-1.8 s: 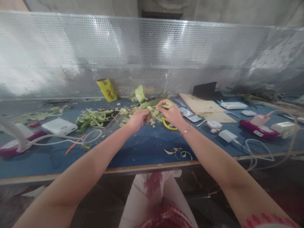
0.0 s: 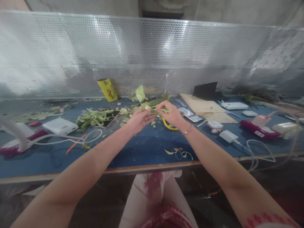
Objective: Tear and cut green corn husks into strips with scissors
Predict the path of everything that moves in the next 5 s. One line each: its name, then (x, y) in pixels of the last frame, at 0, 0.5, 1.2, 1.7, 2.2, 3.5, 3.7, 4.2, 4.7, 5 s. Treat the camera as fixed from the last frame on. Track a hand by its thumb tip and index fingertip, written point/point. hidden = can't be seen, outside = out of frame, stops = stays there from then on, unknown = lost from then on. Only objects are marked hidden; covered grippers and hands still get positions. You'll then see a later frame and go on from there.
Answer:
folded green corn husk: (154, 110) (154, 110) (153, 109) (153, 109) (153, 108) (149, 105) stops
left hand: (151, 109)/(149, 111) (151, 112)/(151, 112) (150, 112)/(152, 111) (151, 112)/(152, 113) (150, 111)/(152, 111) (147, 107)/(145, 111) (148, 107)/(144, 112) (147, 106)/(139, 112) (144, 105)/(142, 109) (141, 105)/(139, 108)
right hand: (158, 110)/(160, 111) (156, 113)/(157, 111) (157, 116)/(155, 110) (154, 113)/(156, 104) (154, 112)/(155, 103) (152, 121)/(144, 121) (152, 121)/(143, 123) (154, 120)/(145, 117) (154, 122)/(146, 114) (155, 120)/(148, 111)

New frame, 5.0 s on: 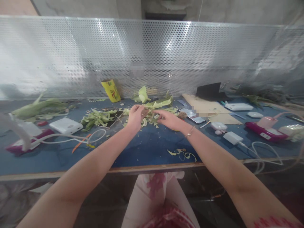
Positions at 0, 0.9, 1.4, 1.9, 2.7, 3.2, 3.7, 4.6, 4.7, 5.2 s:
folded green corn husk: (152, 107) (155, 113) (155, 114) (153, 113) (155, 112) (156, 114) (155, 114) stops
left hand: (145, 105)/(142, 108) (151, 114)/(152, 112) (155, 113)/(155, 111) (152, 113)/(153, 111) (159, 115)/(159, 117) (158, 115)/(155, 120) (157, 113)/(156, 119) (157, 113)/(153, 111) (156, 112)/(154, 112) (156, 110)/(155, 110)
right hand: (158, 121)/(151, 111) (159, 120)/(152, 111) (163, 119)/(156, 108) (164, 117)/(159, 109) (160, 109)/(158, 106) (157, 111)/(156, 108) (157, 113)/(154, 115) (158, 113)/(158, 111) stops

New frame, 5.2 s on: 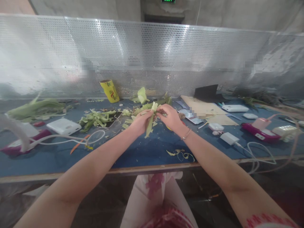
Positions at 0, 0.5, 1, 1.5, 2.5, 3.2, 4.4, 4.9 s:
right hand: (157, 113)/(157, 113) (157, 111)/(162, 108) (155, 114)/(157, 113) (155, 115)/(156, 116) (155, 113)/(156, 113) (158, 109)/(158, 112) stops

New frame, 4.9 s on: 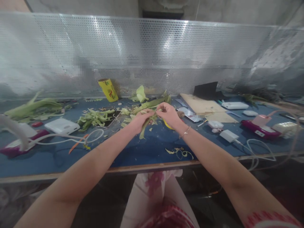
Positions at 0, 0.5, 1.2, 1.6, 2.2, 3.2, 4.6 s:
right hand: (157, 113)/(158, 110) (158, 113)/(159, 110) (156, 115)/(154, 115) (156, 116)/(156, 116) (154, 117)/(152, 113) (156, 108)/(154, 110) (157, 113)/(158, 113)

